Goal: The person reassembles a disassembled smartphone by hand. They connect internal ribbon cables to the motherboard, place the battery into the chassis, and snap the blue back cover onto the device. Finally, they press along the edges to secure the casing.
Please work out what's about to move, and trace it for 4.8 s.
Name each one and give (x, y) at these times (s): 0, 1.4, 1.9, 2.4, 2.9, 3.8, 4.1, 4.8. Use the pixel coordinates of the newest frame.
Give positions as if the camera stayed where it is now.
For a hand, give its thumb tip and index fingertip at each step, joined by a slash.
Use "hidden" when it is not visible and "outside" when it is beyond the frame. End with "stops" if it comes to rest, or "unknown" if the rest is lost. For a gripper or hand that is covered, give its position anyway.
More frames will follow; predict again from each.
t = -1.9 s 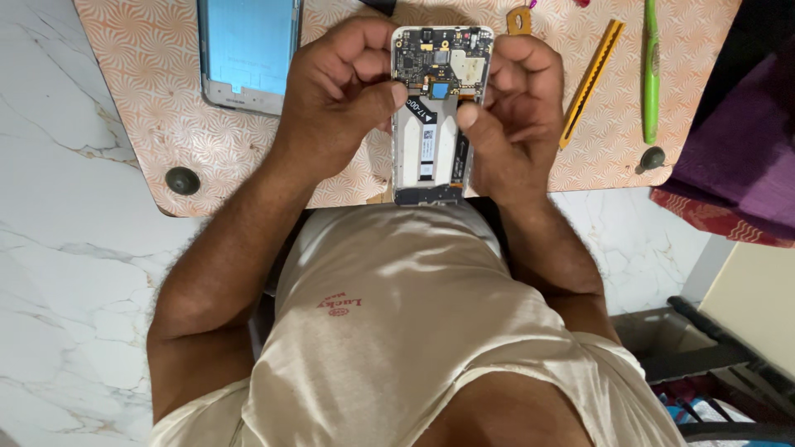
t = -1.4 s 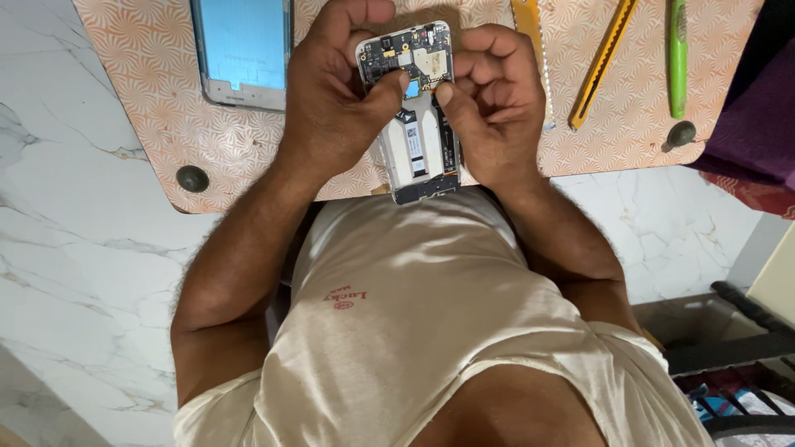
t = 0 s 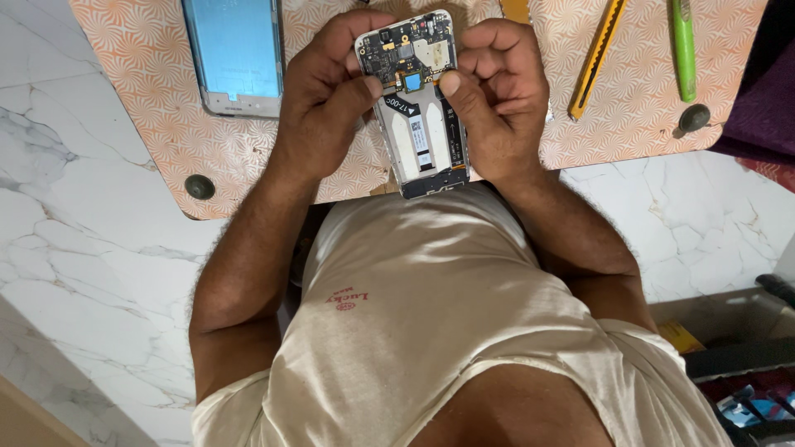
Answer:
open smartphone chassis with motherboard: (420, 109) (423, 111) (417, 106) (428, 120) (427, 100) (430, 96) (431, 97) (440, 82)
left hand: (374, 85)/(386, 31) (391, 82)/(391, 41) (382, 78)/(384, 33) (424, 91)/(423, 37) (418, 63)/(417, 22) (393, 51)/(407, 23) (397, 54)/(407, 24) (399, 61)/(414, 14)
right hand: (450, 76)/(470, 45) (424, 95)/(467, 26) (419, 101)/(420, 71) (441, 105)/(473, 54) (444, 80)/(480, 12) (471, 70)/(485, 14) (470, 70)/(483, 17) (483, 55)/(510, 13)

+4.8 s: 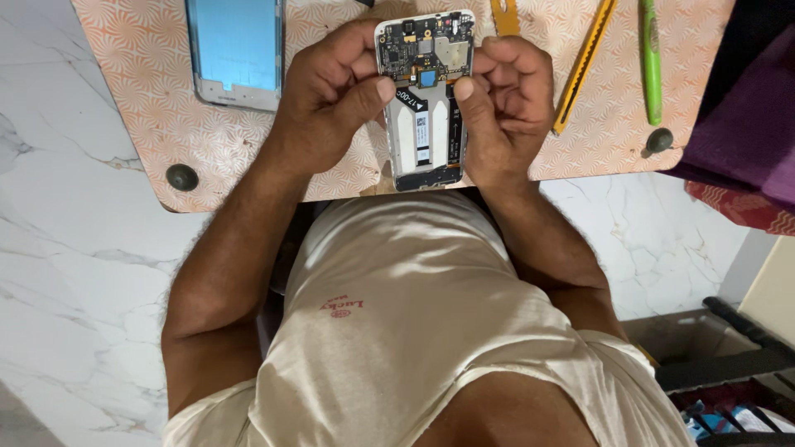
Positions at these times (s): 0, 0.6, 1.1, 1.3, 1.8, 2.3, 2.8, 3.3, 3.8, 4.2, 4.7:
open smartphone chassis with motherboard: (426, 104) (426, 103) (430, 108) (435, 109) (431, 118) (452, 129) (455, 140) (454, 147) (455, 151) (457, 153) (452, 157)
left hand: (390, 82)/(405, 40) (391, 78)/(400, 54) (389, 98)/(405, 48) (392, 98)/(404, 60) (396, 93)/(384, 70) (409, 122)/(400, 105) (412, 126)/(404, 110) (413, 143)/(405, 127) stops
right hand: (465, 83)/(491, 47) (465, 94)/(501, 53) (470, 86)/(495, 59) (477, 97)/(505, 70) (475, 116)/(502, 96) (495, 125)/(523, 100) (499, 129)/(527, 105) (498, 135)/(525, 108) (497, 140)/(526, 113) stops

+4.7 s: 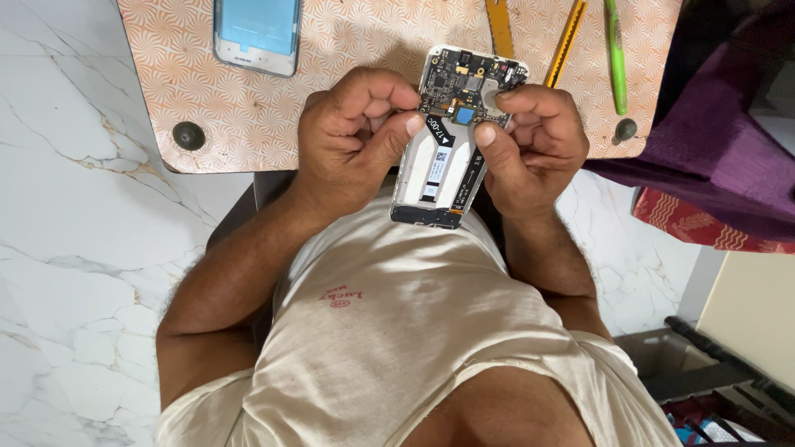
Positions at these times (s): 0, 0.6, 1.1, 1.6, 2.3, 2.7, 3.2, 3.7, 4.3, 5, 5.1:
open smartphone chassis with motherboard: (452, 137) (453, 128) (452, 129) (452, 129) (450, 132) (440, 129) (433, 116) (425, 111) (411, 110) stops
left hand: (418, 119)/(411, 103) (421, 119)/(414, 105) (420, 119)/(414, 105) (420, 116)/(412, 104) (419, 111)/(414, 93) (422, 118)/(427, 82) (409, 112)/(414, 73) (405, 102)/(402, 65) (396, 79)/(391, 81) (391, 68)/(395, 68) (377, 69)/(394, 66)
right hand: (488, 127)/(511, 102) (490, 122)/(513, 99) (487, 123)/(511, 101) (486, 122)/(508, 100) (484, 119)/(503, 97) (471, 110)/(494, 73) (446, 96)/(473, 47) (456, 97)/(457, 43) (441, 122)/(445, 66) stops

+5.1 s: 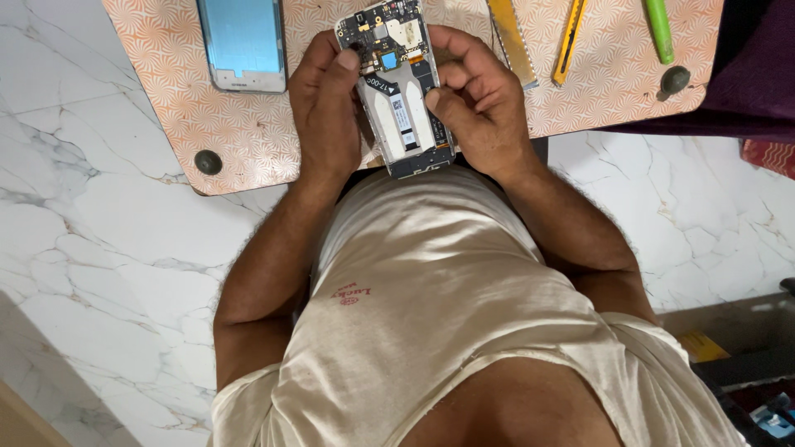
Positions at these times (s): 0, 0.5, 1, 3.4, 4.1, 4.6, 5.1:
open smartphone chassis with motherboard: (400, 91) (392, 92) (410, 118) (380, 74) (389, 81) (392, 66) (398, 46)
black phone battery: hidden outside outside hidden (394, 79) (396, 70) (395, 77)
left hand: (349, 54)/(369, 48) (373, 79)/(376, 48) (397, 106)/(397, 47) (358, 78)/(372, 62) (339, 66)/(393, 58) (373, 83)/(398, 47) (385, 92)/(401, 47)
right hand: (434, 96)/(431, 31) (473, 129)/(514, 58) (439, 402)/(434, 398) unknown

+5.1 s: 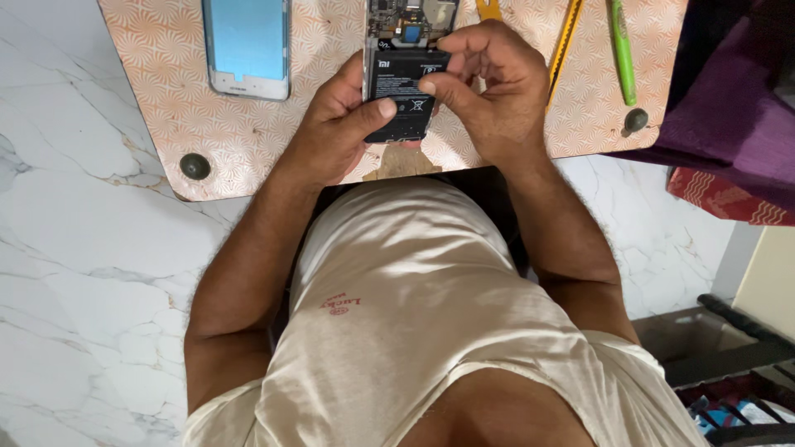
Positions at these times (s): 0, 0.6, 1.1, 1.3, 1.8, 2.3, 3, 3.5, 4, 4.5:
open smartphone chassis with motherboard: (405, 60) (401, 61) (402, 64) (401, 64) (403, 70) (405, 74) (409, 82) stops
black phone battery: (405, 89) (402, 82) (399, 84) (400, 86) (401, 95) (400, 101) (404, 108) stops
left hand: (390, 102)/(407, 60) (388, 103)/(400, 58) (390, 106)/(400, 61) (392, 104)/(400, 64) (394, 96)/(404, 70) (394, 93)/(401, 81) (400, 99)/(405, 81) (400, 102)/(406, 80) (399, 100)/(405, 78) (400, 96)/(406, 73)
right hand: (424, 82)/(444, 49) (427, 84)/(449, 38) (424, 90)/(435, 61) (425, 90)/(436, 64) (424, 94)/(438, 75) (422, 95)/(442, 85) (437, 64)/(431, 60) (433, 59)/(433, 57) (437, 55)/(432, 52) (437, 55)/(431, 48)

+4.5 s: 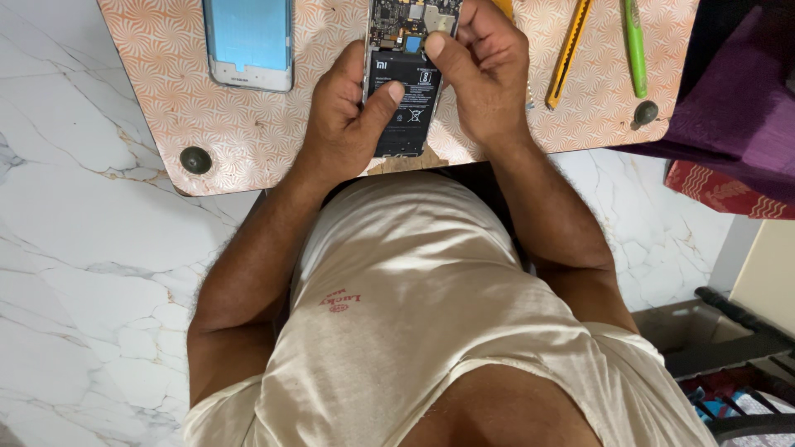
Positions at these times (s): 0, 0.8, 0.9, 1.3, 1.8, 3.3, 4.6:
open smartphone chassis with motherboard: (407, 67) (394, 58) (395, 63) (391, 67) (390, 69) (386, 68) (213, 30)
black phone battery: (402, 94) (392, 81) (394, 84) (391, 81) (390, 86) (389, 87) (233, 56)
blue phone back cover: (248, 17) (248, 17) (248, 17) (248, 17) (248, 17) (248, 17) outside
left hand: (398, 84)/(405, 60) (386, 71)/(390, 53) (381, 72)/(389, 58) (362, 58)/(381, 49) (380, 77)/(385, 55) (378, 90)/(397, 46) (203, 45)/outside
right hand: (437, 40)/(430, 33) (417, 68)/(423, 38) (421, 67)/(425, 45) (404, 92)/(412, 55) (408, 75)/(419, 68) (402, 76)/(422, 35) outside

